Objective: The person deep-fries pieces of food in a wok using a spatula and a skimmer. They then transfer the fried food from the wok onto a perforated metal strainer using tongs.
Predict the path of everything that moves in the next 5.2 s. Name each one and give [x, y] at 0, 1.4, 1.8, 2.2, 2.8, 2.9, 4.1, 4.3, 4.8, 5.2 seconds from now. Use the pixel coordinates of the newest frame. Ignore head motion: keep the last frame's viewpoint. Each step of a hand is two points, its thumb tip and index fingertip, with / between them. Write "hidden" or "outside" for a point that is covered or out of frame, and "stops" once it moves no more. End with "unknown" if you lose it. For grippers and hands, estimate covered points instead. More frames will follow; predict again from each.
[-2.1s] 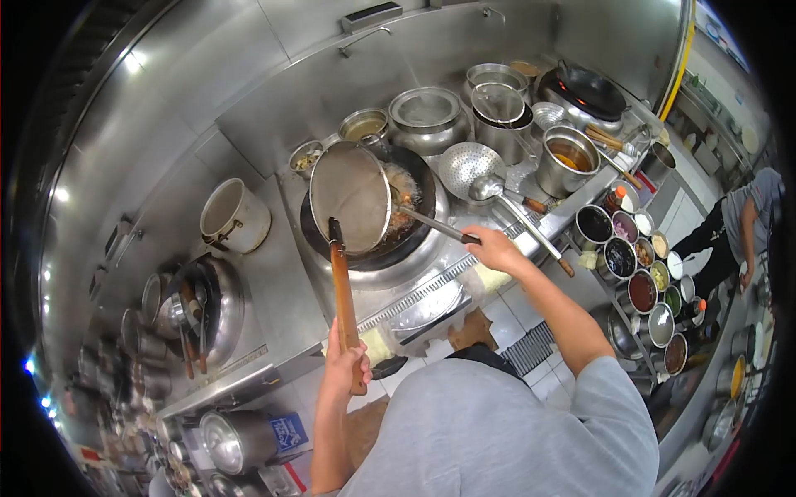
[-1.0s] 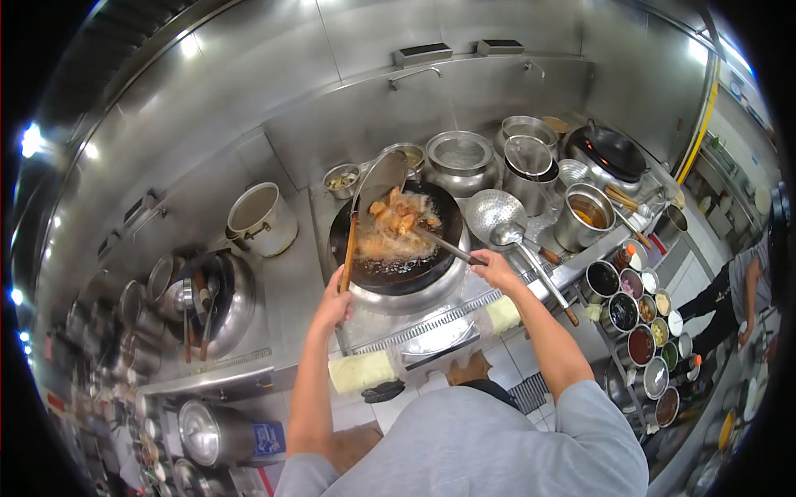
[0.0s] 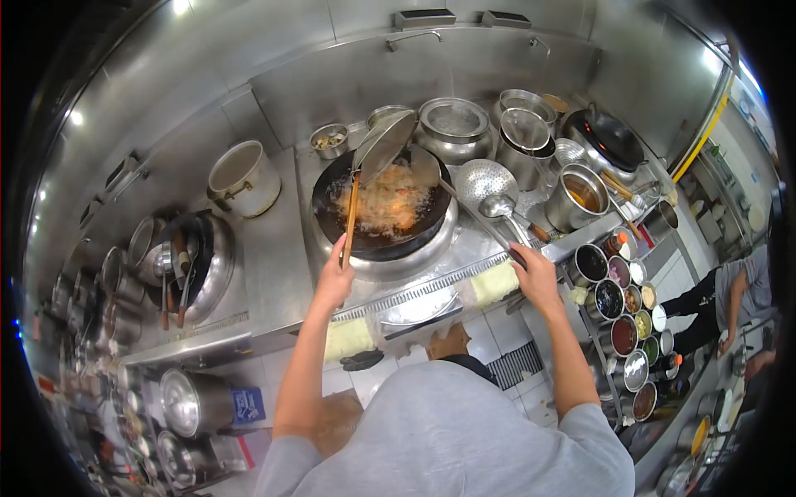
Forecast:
mesh skimmer with wooden handle: [381, 149] [363, 184] [332, 173] [326, 164] [358, 165] [364, 164] [373, 201] [373, 201] [371, 201] [368, 166]
long metal spatula: [470, 209] [470, 245] [457, 235] [410, 239] [500, 239] [502, 248] [463, 278] stops
batch of fried food pieces: [389, 199] [396, 211] [381, 214] [397, 207] [388, 211] stops
left hand: [352, 266]/[344, 232] [321, 342]/[310, 298] [307, 342]/[290, 300] [312, 313]/[296, 275] [336, 280]/[327, 249] [329, 282]/[326, 250] [330, 368]/[315, 343] [333, 364]/[318, 341] [311, 293]/[302, 268] [316, 288]/[306, 268]
right hand: [514, 261]/[513, 240] [529, 299]/[526, 278] [523, 293]/[518, 272] [465, 280]/[457, 265] [520, 313]/[525, 292] [525, 319]/[529, 299] [479, 328]/[480, 318] [480, 332]/[480, 320] [502, 371]/[503, 362] [498, 379]/[496, 370]

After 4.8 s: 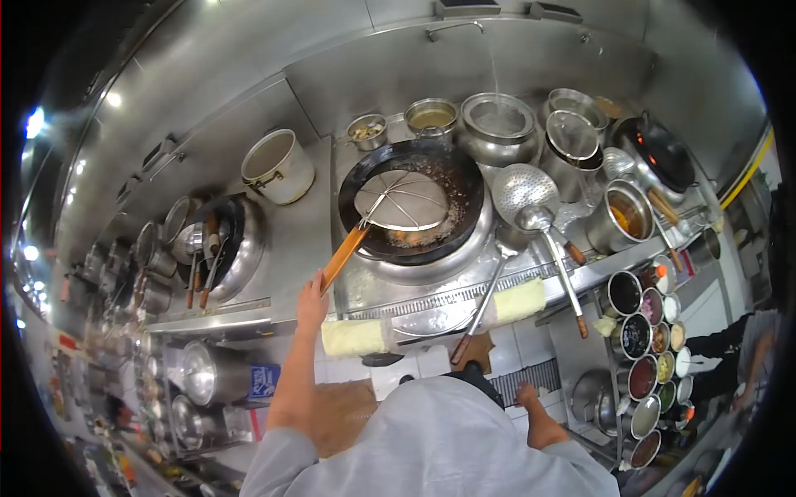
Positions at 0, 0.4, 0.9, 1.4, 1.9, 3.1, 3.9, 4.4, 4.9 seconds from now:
mesh skimmer with wooden handle: [398, 203] [395, 167] [251, 196] [248, 256] [243, 261] hidden hidden hidden [245, 258]
left hand: [326, 293]/[319, 268] [329, 291]/[320, 270] [280, 315]/[266, 304] [273, 344]/[267, 335] [274, 338]/[273, 335] [445, 397]/[448, 390] [522, 373]/[527, 367] [511, 406]/[513, 398] [514, 436]/[506, 430]
right hand: [514, 390]/[517, 380] [507, 399]/[508, 389] [497, 376]/[498, 364] [500, 386]/[499, 377] [498, 413]/[501, 402] [542, 477]/[547, 466] [615, 495]/[612, 496] [655, 450]/[656, 460] [653, 449]/[651, 448]

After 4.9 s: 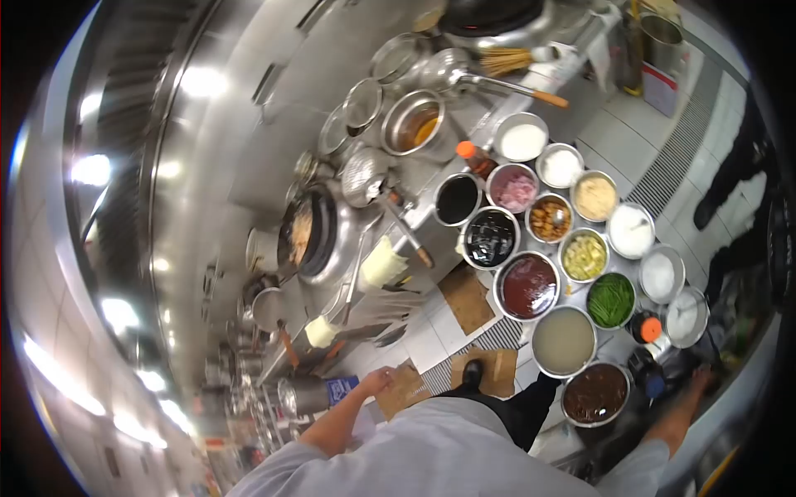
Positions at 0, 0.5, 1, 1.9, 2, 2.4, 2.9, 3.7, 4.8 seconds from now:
black-handled tongs: hidden hidden hidden [389, 228] [379, 228] [341, 196] [346, 235] [337, 236] [267, 221]
long metal ladle: [400, 224] [400, 224] [400, 224] [400, 224] [400, 224] [367, 191] [365, 226] [365, 233] [368, 235]
perforated metal strainer: [366, 176] [366, 176] [366, 176] [366, 176] [366, 176] [355, 171] [336, 174] stops
left hand: [391, 374]/[393, 370] [402, 380]/[407, 374] [389, 395]/[393, 392] [363, 400]/[365, 398] [357, 388]/[362, 388] [344, 373]/[346, 368] [355, 388]/[359, 387] [347, 384]/[348, 379] [366, 395]/[368, 392]
right hand: [710, 359]/[710, 356] [693, 386]/[691, 388] [502, 468]/[543, 447] [406, 250]/[408, 236] [397, 242]/[397, 227] [358, 214]/[360, 197] [350, 264]/[357, 248] [349, 256]/[345, 239] [268, 222]/[270, 207]

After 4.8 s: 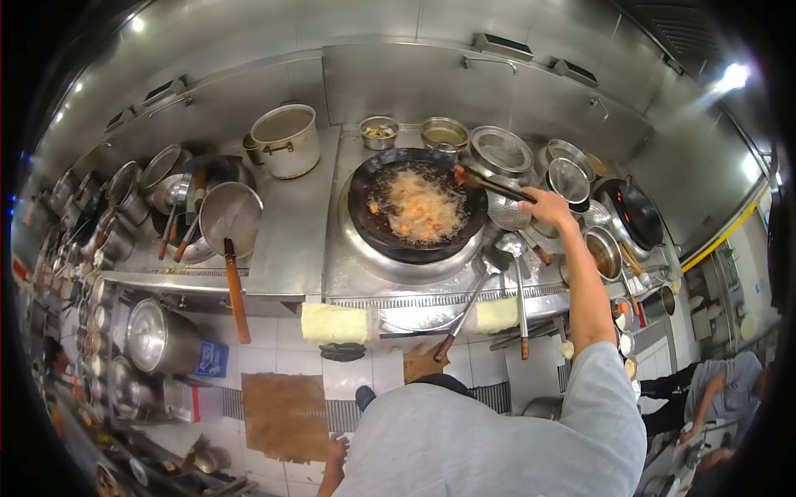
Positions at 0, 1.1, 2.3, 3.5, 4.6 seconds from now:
mesh skimmer with wooden handle: [230, 222] [230, 222] [231, 221] [223, 225] [379, 180]
black-handled tongs: [495, 185] [518, 185] [554, 292] [519, 285] [503, 263]
left hand: [346, 433]/[343, 427] [333, 429]/[332, 423] [247, 318]/[252, 325] [274, 319]/[269, 314] [370, 287]/[363, 259]
right hand: [521, 202]/[524, 187] [539, 202]/[547, 190] [542, 321]/[540, 321] [516, 313]/[528, 308] [511, 299]/[522, 282]

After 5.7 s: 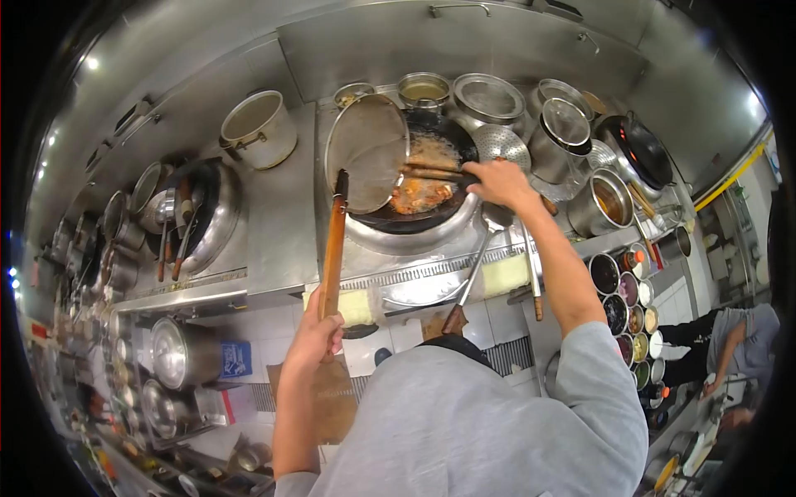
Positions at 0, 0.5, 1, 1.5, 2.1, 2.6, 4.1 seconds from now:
mesh skimmer with wooden handle: [366, 157] [360, 143] [350, 138] [342, 145] [347, 149] [350, 142] [420, 149]
black-handled tongs: [438, 171] [520, 142] [469, 187] [509, 159] [481, 179] [534, 152] [508, 163]
batch of fried food pieces: [422, 188] [422, 188] [422, 188] [422, 188] [422, 188] [422, 188] [438, 180]
left hand: [341, 320]/[329, 283] [348, 309]/[331, 276] [344, 308]/[327, 274] [343, 312]/[327, 278] [347, 320]/[328, 284] [352, 295]/[336, 263] [338, 275]/[337, 240]
right hand: [471, 187]/[470, 167] [538, 163]/[546, 149] [494, 193]/[497, 177] [534, 170]/[529, 152] [510, 181]/[505, 167] [551, 165]/[556, 149] [534, 180]/[536, 159]

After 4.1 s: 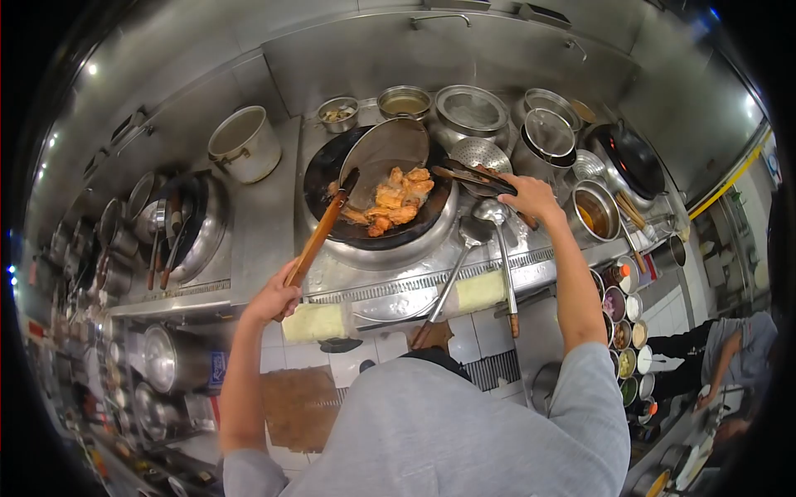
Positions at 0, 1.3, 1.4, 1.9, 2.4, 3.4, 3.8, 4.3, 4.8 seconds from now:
mesh skimmer with wooden handle: [382, 168] [375, 168] [377, 164] [352, 147] [358, 159] [367, 175] [363, 175] [371, 174] [373, 174]
black-handled tongs: [475, 179] [465, 175] [489, 164] [478, 160] [458, 188] [444, 198] [463, 186] [466, 191] [495, 149]
left hand: [301, 292]/[303, 258] [305, 297]/[305, 262] [308, 297]/[307, 264] [300, 286]/[296, 249] [309, 279]/[304, 246] [295, 303]/[297, 271] [295, 302]/[296, 271] [301, 307]/[298, 273] [304, 309]/[302, 275]
right hand: [502, 196]/[505, 173] [498, 192]/[494, 172] [515, 182]/[514, 164] [504, 174]/[509, 152] [490, 197]/[486, 176] [480, 197]/[464, 180] [499, 194]/[485, 175] [500, 197]/[492, 180] [523, 159]/[523, 139]

